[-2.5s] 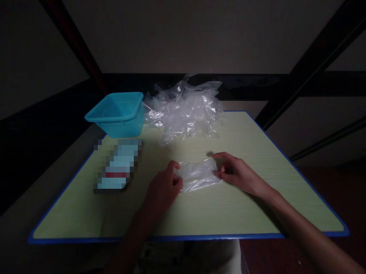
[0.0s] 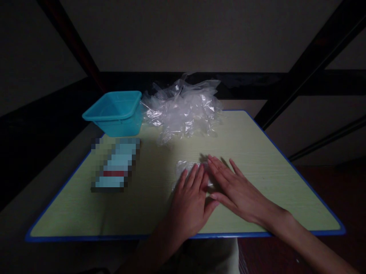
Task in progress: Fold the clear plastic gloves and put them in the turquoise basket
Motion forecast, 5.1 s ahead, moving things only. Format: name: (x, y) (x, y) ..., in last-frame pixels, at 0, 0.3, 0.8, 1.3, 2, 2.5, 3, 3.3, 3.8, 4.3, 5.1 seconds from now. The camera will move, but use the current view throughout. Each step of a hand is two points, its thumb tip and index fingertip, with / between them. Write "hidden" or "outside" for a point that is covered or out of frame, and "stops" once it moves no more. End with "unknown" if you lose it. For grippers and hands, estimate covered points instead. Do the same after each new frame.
folded clear plastic glove: (200, 172) (196, 171) (200, 175) (199, 176) (197, 176) (197, 176) (197, 174) (196, 174) (197, 175) (195, 179) (207, 195)
right hand: (208, 196)/(206, 162) (202, 194)/(199, 162) (200, 196)/(200, 164) (200, 195)/(199, 165) (200, 195)/(200, 163) (205, 191)/(205, 162) (207, 193)/(199, 188) (213, 186)/(204, 184) (217, 183)/(216, 186) (210, 208)/(207, 212) (231, 160)/(202, 189)

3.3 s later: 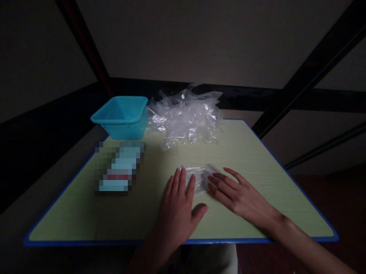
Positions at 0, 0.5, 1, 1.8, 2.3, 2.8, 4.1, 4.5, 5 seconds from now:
folded clear plastic glove: (200, 179) (201, 180) (199, 184) (214, 199) (192, 187) (196, 185) (197, 182) (196, 183) (205, 196)
left hand: (207, 206)/(195, 177) (205, 205)/(195, 173) (196, 201)/(203, 192) (199, 200)/(203, 211) (191, 178)/(189, 185) (191, 182)/(187, 185) (186, 185)/(187, 190) (186, 184)/(189, 185) (187, 186)/(192, 185)
right hand: (217, 191)/(208, 189) (220, 188)/(218, 192) (216, 212)/(211, 216) (237, 167)/(209, 193) (199, 188)/(197, 186) (200, 185)/(203, 184) (203, 186)/(203, 180) (203, 184)/(202, 179) (208, 185)/(205, 181)

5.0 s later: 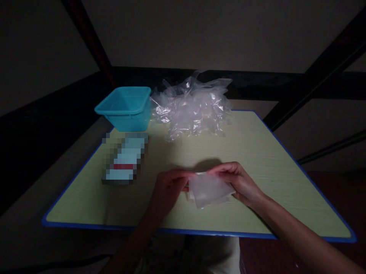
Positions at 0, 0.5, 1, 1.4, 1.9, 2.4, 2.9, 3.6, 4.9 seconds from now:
folded clear plastic glove: (209, 189) (207, 187) (205, 185) (204, 184) (205, 181) (203, 176) (203, 178) (204, 183) (199, 172)
left hand: (190, 179)/(196, 178) (193, 177)/(189, 171) (192, 178)/(184, 159) (192, 178)/(186, 159) (199, 186)/(195, 176) (196, 183)/(189, 171) (195, 184)/(189, 170) (199, 182)/(201, 179) (192, 180)/(201, 165)
right hand: (212, 178)/(209, 174) (215, 174)/(208, 174) (218, 168)/(209, 159) (206, 177)/(205, 161) (207, 175)/(208, 161) (209, 176)/(209, 153) (207, 186)/(201, 172) (209, 191)/(198, 163) (210, 164)/(194, 171)

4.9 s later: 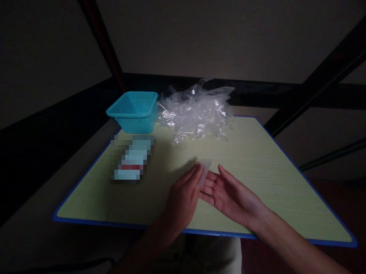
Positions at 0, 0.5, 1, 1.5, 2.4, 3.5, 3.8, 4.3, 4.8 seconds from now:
folded clear plastic glove: (204, 174) (211, 181) (207, 176) (207, 178) (206, 178) (208, 182) (207, 177) (210, 171) (209, 172)
left hand: (197, 181)/(206, 166) (211, 196)/(212, 171) (190, 169)/(192, 166) (195, 175)/(193, 179) (201, 183)/(197, 181) (196, 174)/(194, 174) (200, 180)/(198, 179) (191, 176)/(198, 175) (193, 178)/(204, 179)
right hand: (216, 166)/(200, 172) (209, 171)/(207, 171) (213, 168)/(206, 167) (212, 170)/(203, 168) (210, 171)/(207, 165) (209, 183)/(207, 178) (208, 177)/(208, 175) (210, 170)/(210, 152) (218, 157)/(204, 163)

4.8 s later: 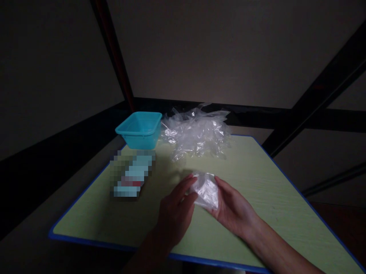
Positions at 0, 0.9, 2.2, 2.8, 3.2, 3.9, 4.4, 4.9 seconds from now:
folded clear plastic glove: (205, 191) (210, 179) (266, 161) (218, 179) (215, 178) (210, 178) (204, 165) (205, 165)
turquoise plastic basket: (141, 130) (141, 129) (211, 174) hidden hidden (212, 185) stops
left hand: (190, 196)/(200, 198) (139, 128)/(139, 129) (178, 177)/(179, 172) unknown
right hand: (214, 176)/(201, 182) (205, 175)/(203, 171) (256, 157)/(251, 153) (217, 177)/(214, 184) (214, 175)/(207, 173) (209, 172)/(204, 177) (206, 171)/(195, 162) (222, 159)/(221, 150)

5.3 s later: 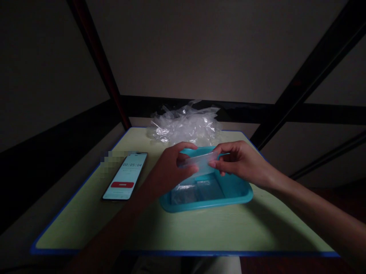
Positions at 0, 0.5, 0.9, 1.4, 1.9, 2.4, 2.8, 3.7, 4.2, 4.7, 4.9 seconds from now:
folded clear plastic glove: (200, 164) (208, 168) (207, 169) (204, 166) (201, 169) (205, 178) stops
left hand: (198, 169)/(197, 151) (197, 154)/(195, 144) (201, 164)/(196, 147) (200, 161)/(193, 143) (195, 160)/(188, 144) (169, 170)/(160, 153) (170, 171)/(161, 155) stops
right hand: (204, 169)/(214, 166) (218, 163)/(219, 170) (219, 165)/(220, 171) (219, 170)/(211, 168) (214, 172)/(213, 178) (202, 170)/(208, 175) (201, 172)/(200, 174) (213, 184)/(205, 180) (216, 187)/(207, 182) unknown

